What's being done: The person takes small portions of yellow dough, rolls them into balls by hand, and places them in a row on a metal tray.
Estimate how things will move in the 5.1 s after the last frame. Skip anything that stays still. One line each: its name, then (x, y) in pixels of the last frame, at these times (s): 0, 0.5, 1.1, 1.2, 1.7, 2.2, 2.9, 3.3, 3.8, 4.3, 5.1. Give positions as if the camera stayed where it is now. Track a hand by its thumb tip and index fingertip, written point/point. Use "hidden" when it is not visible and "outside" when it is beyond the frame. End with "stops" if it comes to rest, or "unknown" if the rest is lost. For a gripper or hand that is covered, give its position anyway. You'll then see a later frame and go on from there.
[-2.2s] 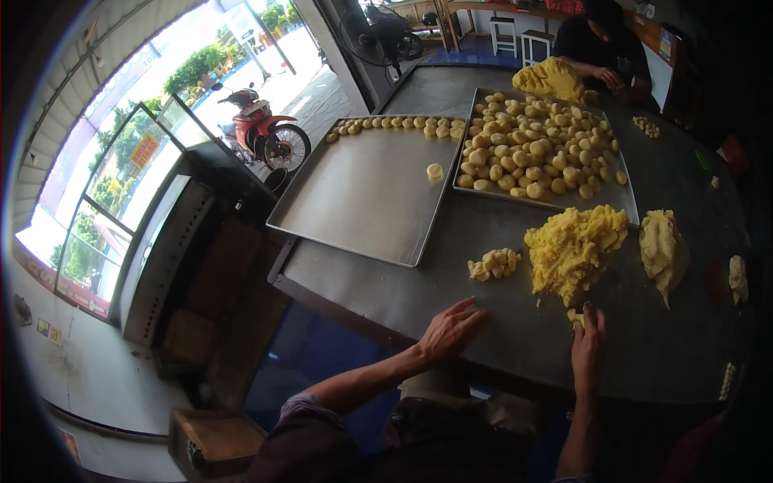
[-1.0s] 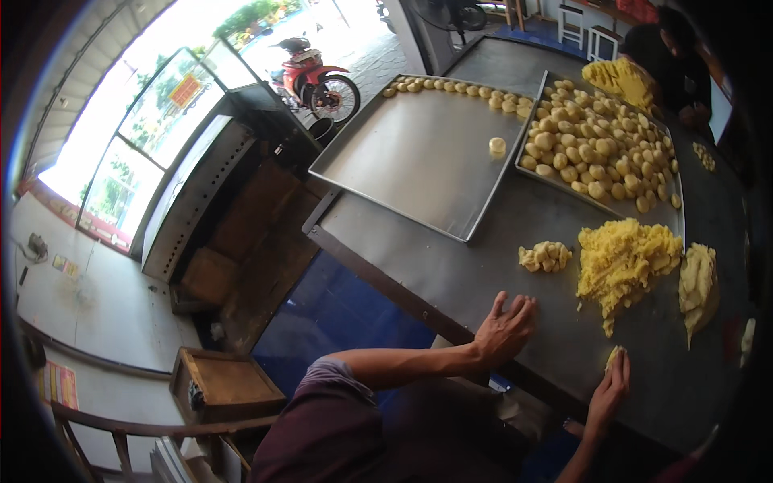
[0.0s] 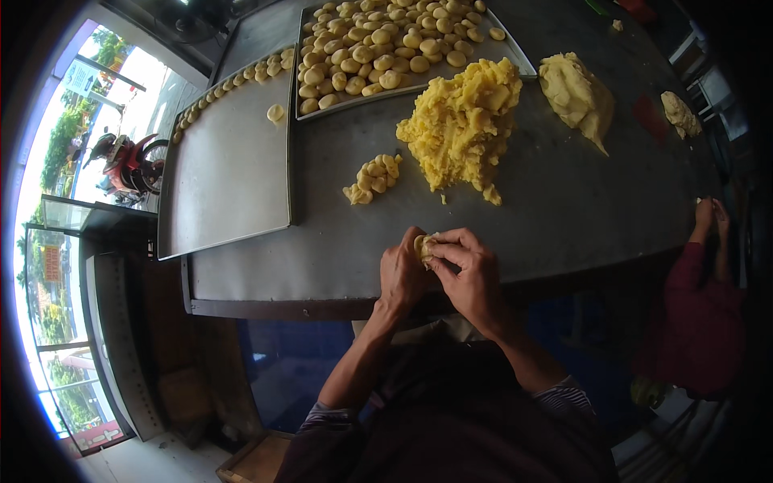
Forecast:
small pale dough piece: (423, 248) (443, 239) (410, 227) (406, 233) (389, 242) (389, 255) hidden hidden hidden hidden hidden
small yellow dough portion: hidden hidden hidden hidden (491, 203) (494, 202) (487, 200) (486, 201) (495, 204) (523, 204) (455, 242)
left hand: (434, 254)/(423, 243) (444, 262)/(443, 242) (417, 229)/(423, 226) (415, 233)/(417, 227) (376, 211)/(376, 212) (384, 250)/(385, 230) (339, 183)/(336, 182) (370, 189)/(369, 180) (412, 197)/(397, 172) (406, 216)/(396, 192) (416, 237)/(416, 228)
right hand: (431, 260)/(427, 239) (431, 254)/(425, 215) (473, 171)/(478, 151) (473, 181)/(476, 162) (497, 217)/(495, 194) (497, 209)/(507, 183) (495, 211)/(497, 185) (495, 209)/(492, 190) (508, 213)/(507, 188) (528, 209)/(522, 185) (464, 258)/(461, 227)

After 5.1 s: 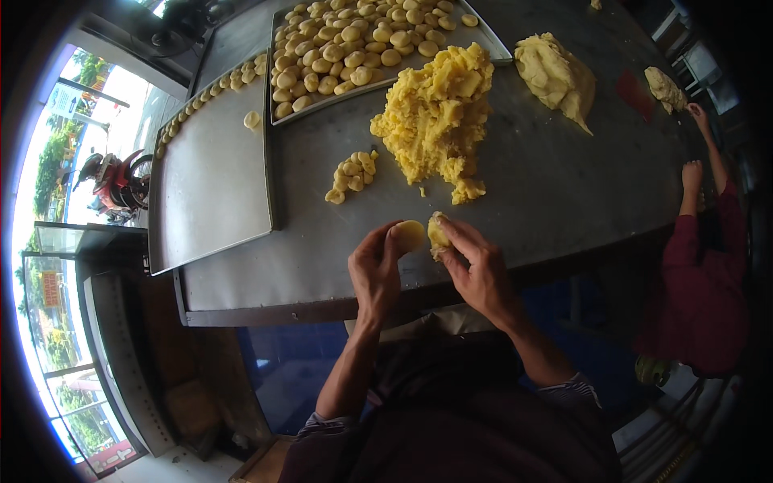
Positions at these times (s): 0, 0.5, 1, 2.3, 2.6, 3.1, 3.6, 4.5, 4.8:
small pale dough piece: (408, 235) (411, 242) (421, 248) (366, 247) (375, 245) (367, 244) hidden hidden hidden
small yellow dough portion: (437, 234) (419, 241) hidden hidden hidden hidden hidden hidden hidden
small yellow dough portion: hidden hidden hidden (468, 176) (460, 185) (469, 205) (482, 201) (477, 182) (473, 178)
left hand: (398, 232)/(398, 223) (424, 245)/(410, 231) (437, 253)/(428, 234) (374, 233)/(376, 228) (363, 194)/(356, 199) (369, 236)/(357, 213) (322, 209)/(322, 198) (345, 191)/(348, 180) (346, 210)/(353, 195)
right hand: (448, 250)/(442, 218) (422, 252)/(415, 230) (422, 244)/(421, 216) (474, 182)/(471, 163) (471, 189)/(465, 171) (476, 212)/(474, 179) (494, 213)/(490, 181) (487, 192)/(481, 172) (485, 185)/(476, 170)

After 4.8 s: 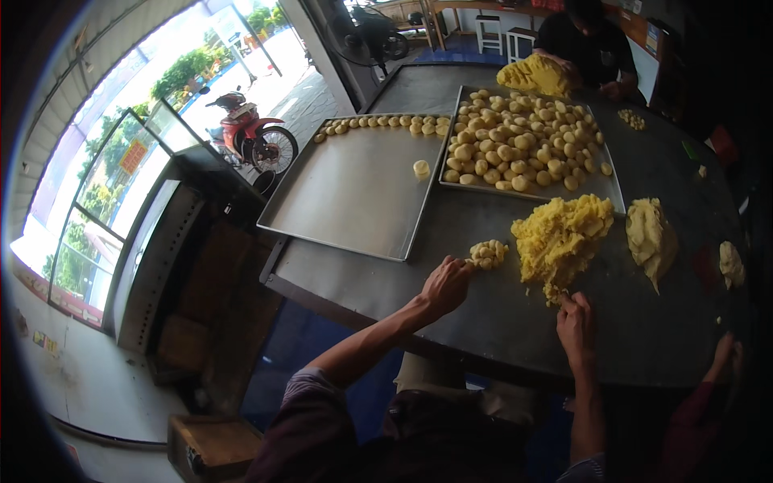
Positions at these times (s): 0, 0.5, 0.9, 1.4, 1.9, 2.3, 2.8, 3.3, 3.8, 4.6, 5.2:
small pale dough piece: hidden hidden hidden hidden hidden hidden (486, 319) (516, 318) (501, 328) (509, 330) (492, 313)
small yellow dough portion: (560, 298) (559, 326) (557, 297) (558, 322) (574, 332) (586, 314) (558, 334) (523, 315) (506, 325) hidden hidden
left hand: (460, 279)/(470, 271) (450, 275)/(454, 264) (444, 275)/(450, 259) (491, 300)/(486, 288) (505, 307)/(505, 291) (491, 295)/(488, 281) (480, 315)/(477, 305) (508, 324)/(512, 315) (500, 340)/(499, 327) (510, 349)/(512, 334) (495, 309)/(501, 313)
right hand: (567, 307)/(565, 293) (561, 336)/(567, 318) (561, 305)/(561, 292) (560, 329)/(563, 313) (570, 347)/(567, 325) (588, 321)/(586, 305) (559, 352)/(558, 330) (516, 333)/(521, 314) (505, 336)/(506, 326) (504, 333)/(513, 313) (554, 309)/(555, 298)

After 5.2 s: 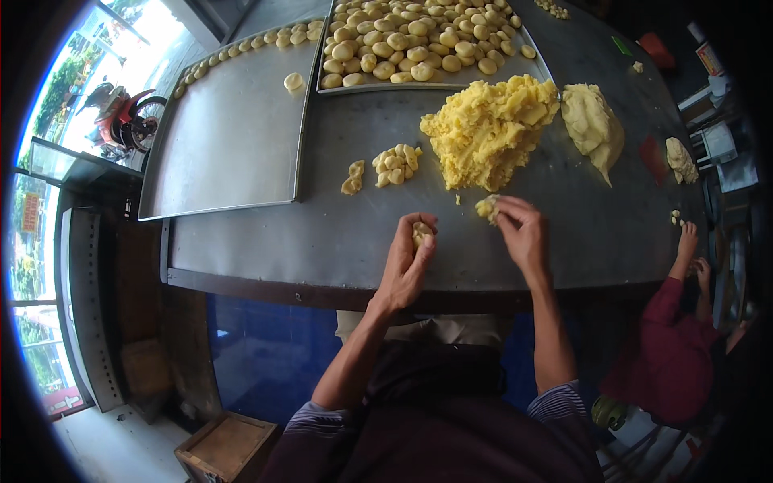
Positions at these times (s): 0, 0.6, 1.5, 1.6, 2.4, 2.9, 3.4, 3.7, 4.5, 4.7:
small pale dough piece: (422, 234) (414, 234) (404, 234) (400, 245) hidden hidden hidden hidden hidden hidden
small yellow dough portion: (488, 209) (494, 208) (503, 214) (503, 216) (493, 217) (497, 211) (507, 208) (504, 213) (505, 220) (505, 221)
left hand: (426, 230)/(433, 231) (432, 239)/(434, 231) (406, 217)/(403, 204) (394, 247)/(399, 231) (353, 188)/(355, 178) (362, 171)/(359, 165) (369, 221)/(376, 195) (419, 225)/(413, 212) (432, 236)/(428, 215) (421, 239)/(414, 223)
right hand: (496, 213)/(494, 200) (499, 223)/(496, 205) (511, 221)/(508, 204) (507, 225)/(506, 208) (492, 229)/(494, 204) (496, 226)/(497, 203) (513, 215)/(512, 188) (507, 223)/(506, 201) (522, 239)/(516, 212) (509, 242)/(497, 222)

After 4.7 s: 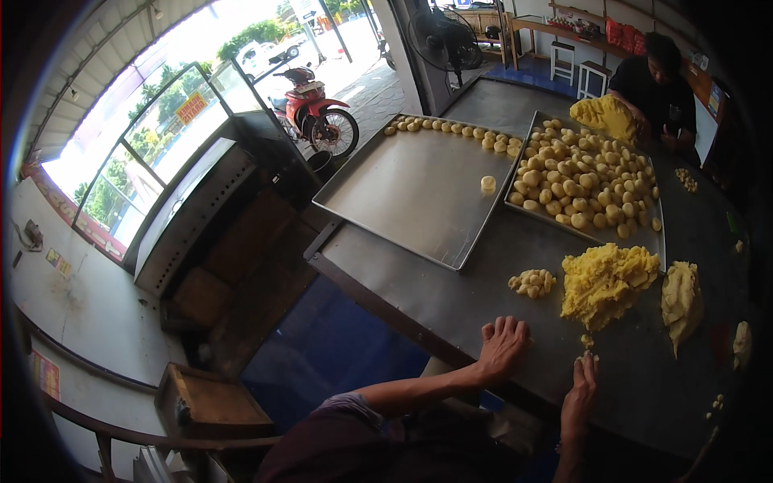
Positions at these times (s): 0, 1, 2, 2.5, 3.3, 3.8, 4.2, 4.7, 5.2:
large crumbly yellow dough mound: (605, 281) (605, 281) (605, 281) (605, 281) (604, 288) (628, 333) (626, 323) stops
small pale dough piece: hidden (532, 353) hidden hidden hidden hidden hidden (520, 336) (520, 346)
small yellow dough portion: (587, 359) (538, 351) hidden hidden hidden hidden hidden hidden hidden
left hand: (523, 347)/(523, 332) (530, 358)/(531, 345) (539, 346)/(534, 347) (530, 335)/(530, 335) (520, 325)/(522, 332) (529, 330)/(526, 339) (540, 344)/(546, 336) (538, 298)/(533, 303) (517, 352)/(529, 336)
right hand: (582, 376)/(581, 357) (536, 363)/(540, 350) (571, 346)/(582, 325) (594, 341)/(598, 327) (578, 271)/(584, 259) (629, 333)/(653, 315) (621, 317)/(646, 308) (627, 344)/(656, 328) (615, 353)/(629, 346)

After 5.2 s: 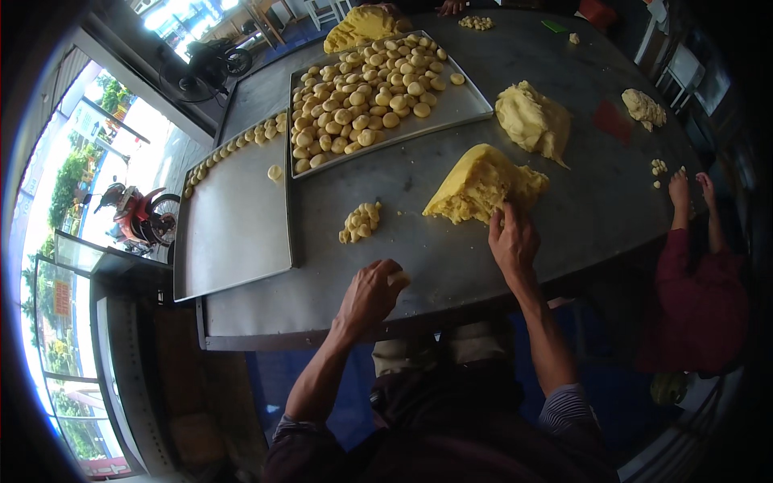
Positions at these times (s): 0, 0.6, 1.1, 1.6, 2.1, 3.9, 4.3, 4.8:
small pale dough piece: hidden hidden hidden hidden (398, 271) (433, 275) (408, 256) (388, 275)
left hand: (398, 287)/(400, 264) (345, 251)/(340, 243) (411, 231)/(393, 214) (413, 242)/(408, 227) (393, 279)/(389, 270) (445, 275)/(439, 268) (415, 258)/(418, 257) (387, 269)/(386, 263)
right hand: (496, 214)/(505, 198) (502, 244)/(514, 222) (498, 238)/(509, 213) (510, 248)/(506, 225) (509, 247)/(509, 229) (459, 257)/(457, 235) (485, 246)/(483, 221) (492, 243)/(497, 218)

